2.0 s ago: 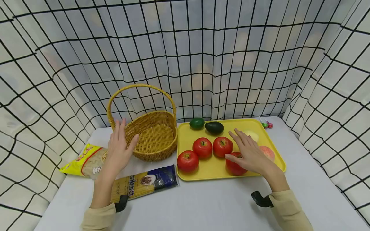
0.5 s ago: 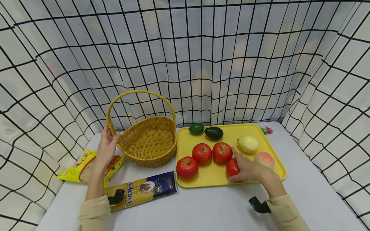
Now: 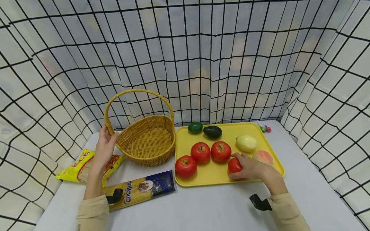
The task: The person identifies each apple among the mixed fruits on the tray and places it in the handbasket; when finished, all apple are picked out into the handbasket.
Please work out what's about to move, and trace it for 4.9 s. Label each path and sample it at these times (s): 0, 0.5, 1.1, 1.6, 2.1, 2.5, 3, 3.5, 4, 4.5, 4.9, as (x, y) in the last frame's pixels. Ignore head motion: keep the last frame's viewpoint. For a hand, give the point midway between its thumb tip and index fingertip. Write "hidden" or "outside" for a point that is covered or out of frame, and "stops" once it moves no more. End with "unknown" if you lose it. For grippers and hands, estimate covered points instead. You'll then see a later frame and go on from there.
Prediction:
red apple: (236, 169) (237, 168) (232, 170) (217, 173) (176, 154) (143, 143) (143, 143) (136, 146) stops
right hand: (222, 166) (224, 168) (218, 171) (204, 174) (164, 154) (133, 143) (130, 139) (123, 143) (121, 142) (142, 143) (188, 137)

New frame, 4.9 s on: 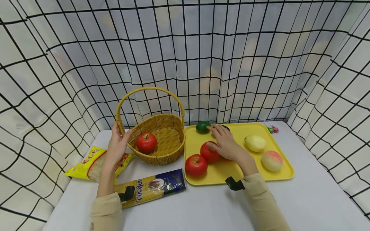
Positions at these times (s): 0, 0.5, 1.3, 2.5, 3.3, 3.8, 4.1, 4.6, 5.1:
red apple: (230, 151) (230, 151) (229, 153) (229, 154) (229, 155) (229, 155) (229, 155) (230, 155) (236, 158)
right hand: (199, 136) (213, 144) (214, 149) (215, 154) (215, 155) (215, 154) (214, 154) (215, 155) (220, 158)

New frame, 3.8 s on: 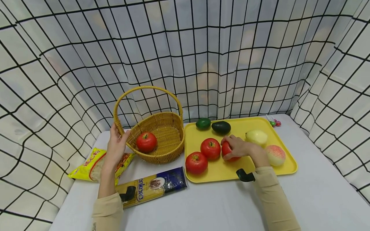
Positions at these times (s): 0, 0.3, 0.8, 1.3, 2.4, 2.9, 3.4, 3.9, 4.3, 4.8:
red apple: (230, 151) (230, 151) (230, 151) (237, 154) (202, 136) (167, 130) (167, 134) stops
right hand: (215, 151) (215, 151) (215, 152) (220, 154) (187, 139) (155, 130) (153, 131) (153, 133) stops

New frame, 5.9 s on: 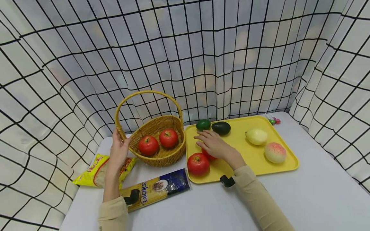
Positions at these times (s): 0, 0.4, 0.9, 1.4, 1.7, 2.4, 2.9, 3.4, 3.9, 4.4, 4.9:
red apple: (210, 153) (210, 153) (209, 151) (211, 151) (212, 152) (216, 154) (219, 155) (221, 147) (211, 144) (200, 144) (200, 144)
right hand: (189, 140) (191, 142) (193, 148) (195, 150) (195, 151) (199, 154) (203, 155) (204, 146) (195, 144) (187, 146) (186, 146)

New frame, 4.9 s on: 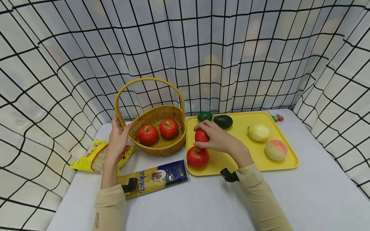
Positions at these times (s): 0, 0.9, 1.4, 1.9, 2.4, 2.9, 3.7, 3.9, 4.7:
red apple: (202, 137) (181, 139) (153, 117) (150, 116) (150, 118) (150, 121) (154, 122) stops
right hand: (187, 137) (165, 143) (140, 121) (138, 111) (140, 114) (143, 114) (146, 117) (149, 120) (171, 146)

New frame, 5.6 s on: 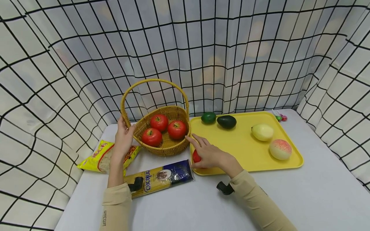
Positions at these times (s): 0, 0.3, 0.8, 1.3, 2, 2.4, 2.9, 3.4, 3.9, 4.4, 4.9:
red apple: (200, 157) (200, 157) (204, 159) (205, 160) (205, 160) (205, 161) (196, 144) (166, 121) (169, 112) (170, 117) (170, 122)
right hand: (181, 151) (181, 152) (186, 155) (188, 157) (190, 160) (191, 162) (180, 147) (152, 122) (156, 109) (158, 116) (160, 121)

